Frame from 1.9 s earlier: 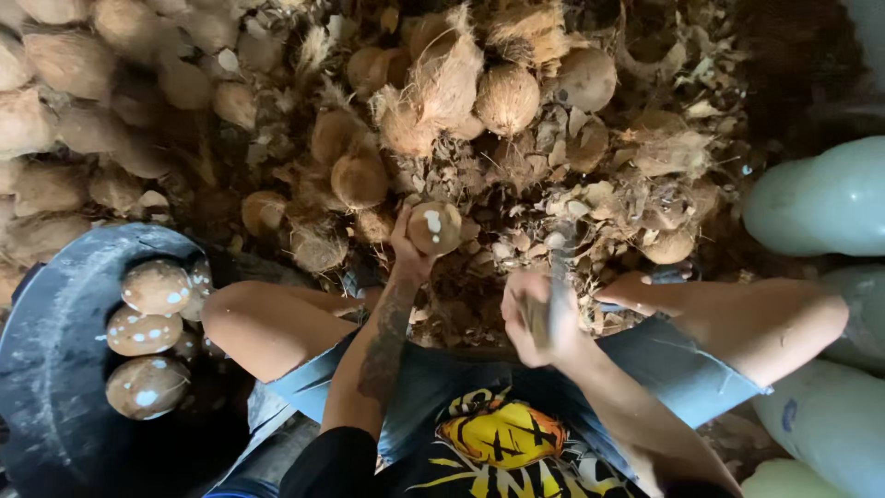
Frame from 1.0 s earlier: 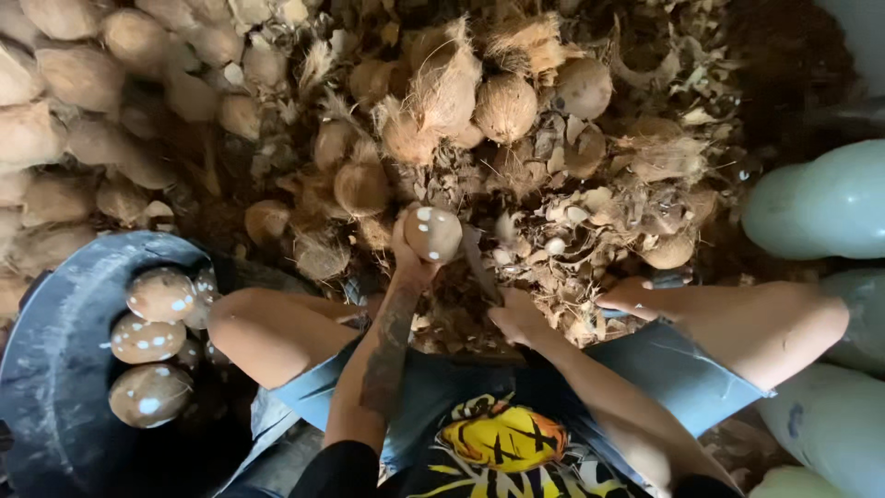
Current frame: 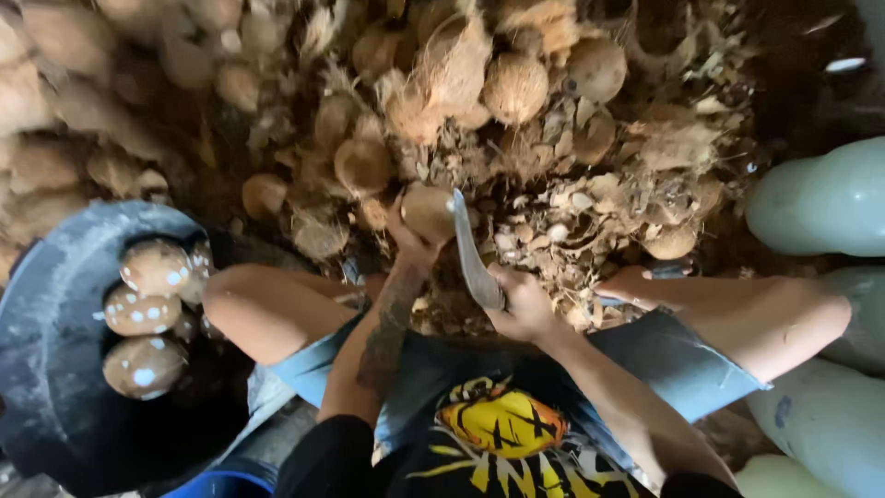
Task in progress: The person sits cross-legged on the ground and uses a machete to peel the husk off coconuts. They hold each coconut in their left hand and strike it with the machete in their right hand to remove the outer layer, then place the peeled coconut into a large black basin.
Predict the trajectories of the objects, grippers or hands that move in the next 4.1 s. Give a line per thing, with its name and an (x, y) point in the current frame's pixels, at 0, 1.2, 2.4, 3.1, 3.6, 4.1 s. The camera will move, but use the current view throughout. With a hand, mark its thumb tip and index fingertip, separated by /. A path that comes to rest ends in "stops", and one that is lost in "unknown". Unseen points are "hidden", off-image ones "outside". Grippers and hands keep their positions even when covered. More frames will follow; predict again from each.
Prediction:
machete with curved blade and dark handle: (472, 256) (503, 338) (520, 219) (491, 214) (499, 225) (507, 235)
peeled brown coconut with white spots: (427, 214) (441, 222) (441, 212) (416, 211) (453, 198) (326, 174)
left hand: (401, 194)/(421, 184) (416, 196)/(436, 198) (417, 188)/(426, 189) (386, 193)/(399, 194) (407, 179)/(426, 183) (257, 186)/(300, 171)
right hand: (482, 301)/(482, 290) (501, 328)/(506, 316) (512, 278)/(516, 266) (498, 243)/(519, 228) (452, 175)/(446, 171) (343, 155)/(335, 122)

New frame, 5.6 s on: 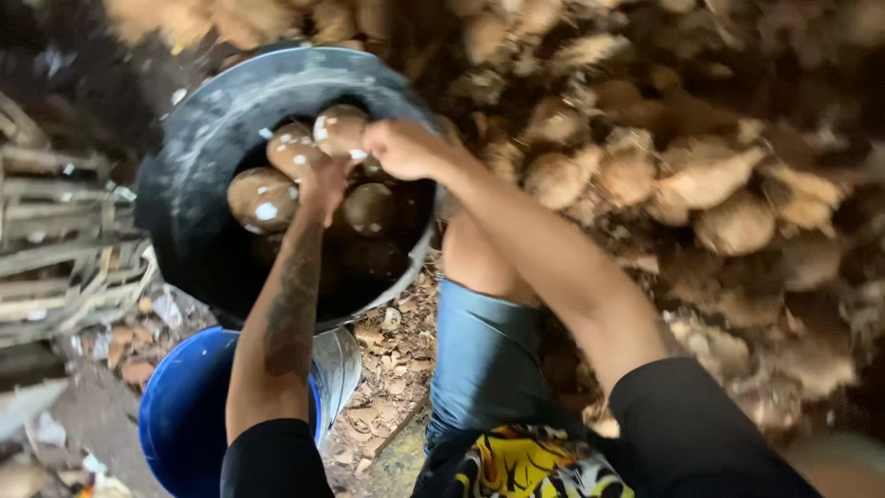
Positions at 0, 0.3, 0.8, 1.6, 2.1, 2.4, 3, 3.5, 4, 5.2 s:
machete with curved blade and dark handle: (612, 331) (612, 331) (612, 331) (630, 311) (784, 273) (797, 316) outside (670, 341) (662, 319) hidden
hairy brown coconut: (556, 181) (556, 181) (559, 183) (561, 192) (651, 258) (647, 282) (615, 267) (609, 270) (606, 253) (659, 349)
left hand: (323, 137)/(353, 148) (457, 82)/(446, 86) (562, 187)/(552, 187) (584, 173)/(563, 176) (631, 283)/(673, 228) (696, 291)/(722, 272) (598, 241)/(612, 245) (594, 239)/(610, 239) (580, 229)/(600, 233) (636, 290)/(663, 326)
right hand: (364, 152)/(354, 161) (578, 164)/(571, 131) (645, 331)/(641, 328) (607, 352)/(615, 338) (686, 297)/(694, 289) (699, 311)/(684, 305) (691, 379)/(713, 391) (609, 360)/(622, 346) (611, 359)/(628, 358) (832, 339)/(767, 363)

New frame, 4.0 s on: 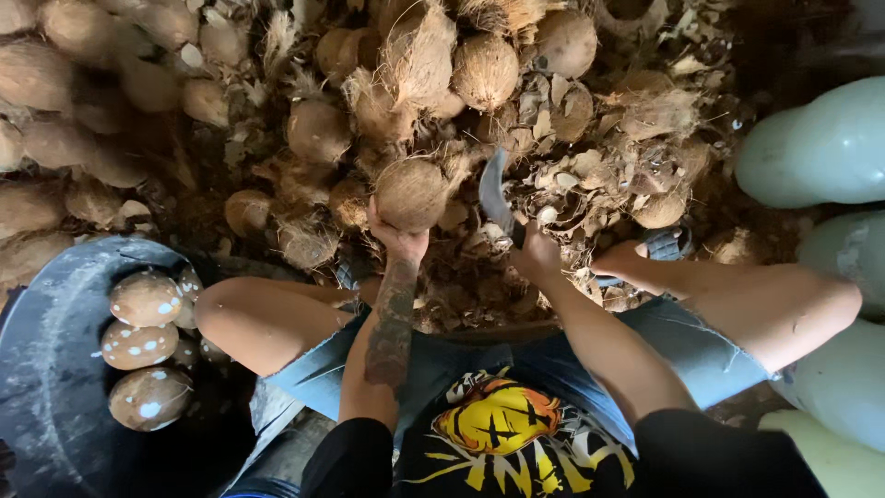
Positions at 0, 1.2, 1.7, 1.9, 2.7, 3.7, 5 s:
machete with curved blade and dark handle: (496, 201) hidden (520, 249) (520, 249) (510, 234) (488, 193) (486, 247)
hairy brown coconut: (411, 194) (482, 243) (465, 222) (469, 212) (452, 194) (431, 218) (428, 214)
tuft of coconut husk fibre: hidden (506, 193) outside outside hidden hidden hidden
left hand: (367, 200)/(394, 183) (445, 206)/(491, 212) (439, 206)/(469, 193) (441, 189)/(464, 180) (411, 173)/(438, 162) (392, 196)/(430, 183) (397, 193)/(416, 196)
right hand: (507, 257)/(520, 242) (558, 130)/(536, 192) outside outside (509, 272)/(525, 232) (472, 235)/(478, 229) (493, 306)/(491, 314)

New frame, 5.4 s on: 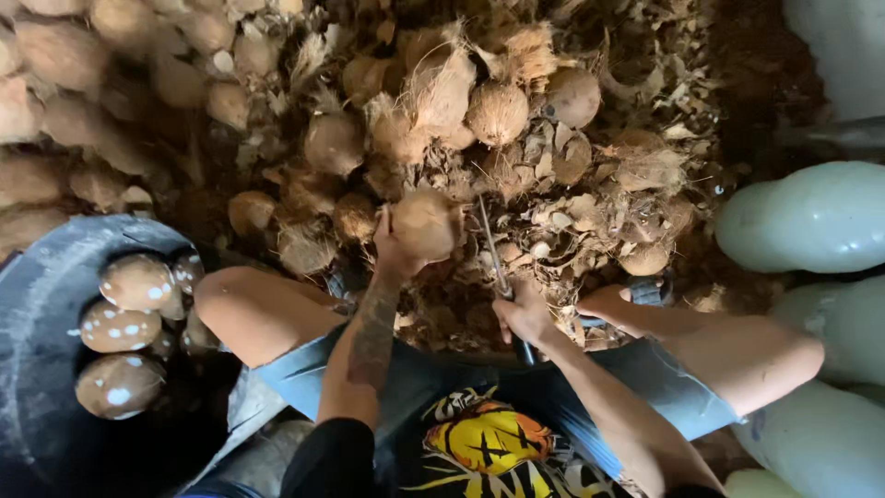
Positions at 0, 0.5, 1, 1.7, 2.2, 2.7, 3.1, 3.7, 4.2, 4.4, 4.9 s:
machete with curved blade and dark handle: (494, 256) (466, 266) (475, 262) (502, 263) (516, 281) (526, 348) (477, 248) (516, 345) (516, 231) (563, 365) (583, 361)
left hand: (385, 202)/(418, 196) (400, 211)/(417, 207) (388, 212)/(417, 207) (397, 208)/(415, 203) (394, 213)/(417, 205) (393, 216)/(414, 209) (402, 212)/(410, 201) (393, 220)/(412, 212) (415, 205)/(428, 201) (394, 205)/(424, 202) (389, 210)/(417, 205)
right hand: (496, 319)/(500, 332) (478, 326)/(482, 333) (488, 317)/(491, 314) (472, 317)/(473, 318) (483, 302)/(502, 319) (488, 334)/(486, 333) (468, 316)/(482, 313) (474, 312)/(485, 324) (501, 300)/(504, 312) (480, 307)/(488, 309) (497, 325)/(503, 323)

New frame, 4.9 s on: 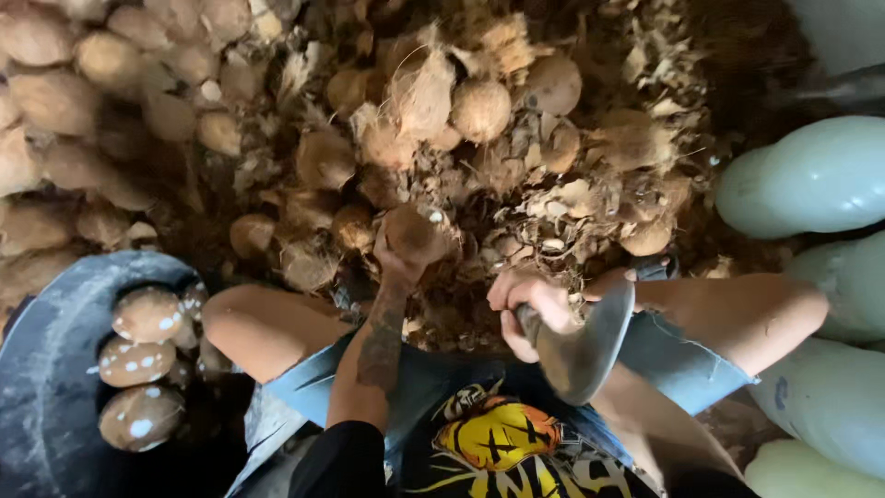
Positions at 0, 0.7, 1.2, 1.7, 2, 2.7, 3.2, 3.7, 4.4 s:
machete with curved blade and dark handle: (584, 346) (483, 269) (463, 254) (520, 311) (508, 231) (593, 321) (536, 254) (506, 226) (545, 343)
left hand: (385, 220)/(411, 212) (374, 227)/(388, 215) (387, 224)/(416, 217) (394, 223)/(412, 223) (384, 234)/(403, 218) (389, 220)/(414, 212) (386, 227)/(415, 216) (392, 240)/(394, 228) (406, 234)/(411, 221)
right hand: (499, 320)/(505, 318) (479, 318)/(483, 324) (483, 320)/(484, 301) (491, 306)/(488, 305) (506, 288)/(509, 295) (498, 330)/(504, 318) (497, 292)/(503, 305) (506, 296)/(508, 294) (490, 325)/(491, 321)

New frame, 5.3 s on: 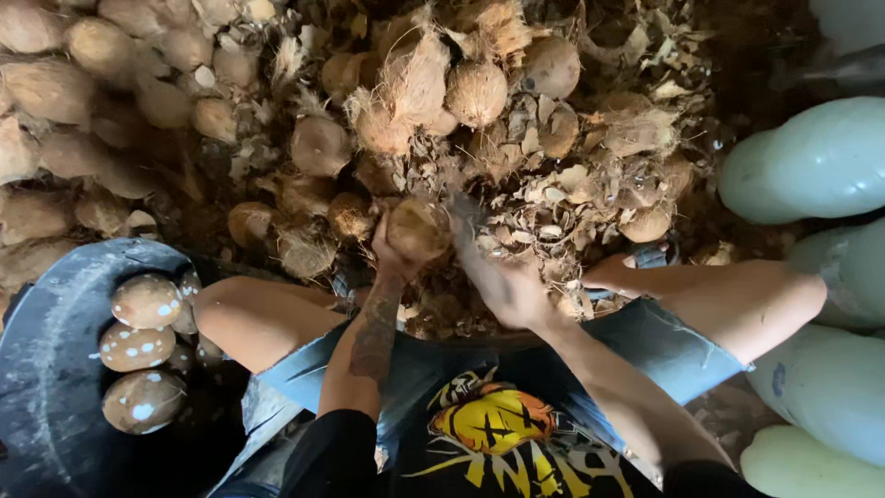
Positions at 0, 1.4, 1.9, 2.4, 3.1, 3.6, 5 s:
machete with curved blade and dark handle: (472, 246) (467, 248) (479, 243) (460, 244) (460, 238) (518, 317) (469, 237)
left hand: (384, 214)/(415, 206) (375, 211)/(418, 204) (372, 212)/(417, 207) (404, 208)/(414, 222) (402, 211)/(424, 212) (393, 206)/(417, 201) (384, 204)/(403, 205)
right hand: (472, 292)/(476, 260) (491, 320)/(498, 318) (505, 314)/(504, 314) (471, 300)/(488, 319) (467, 304)/(479, 299) (476, 288)/(474, 290) (488, 302)/(490, 293)

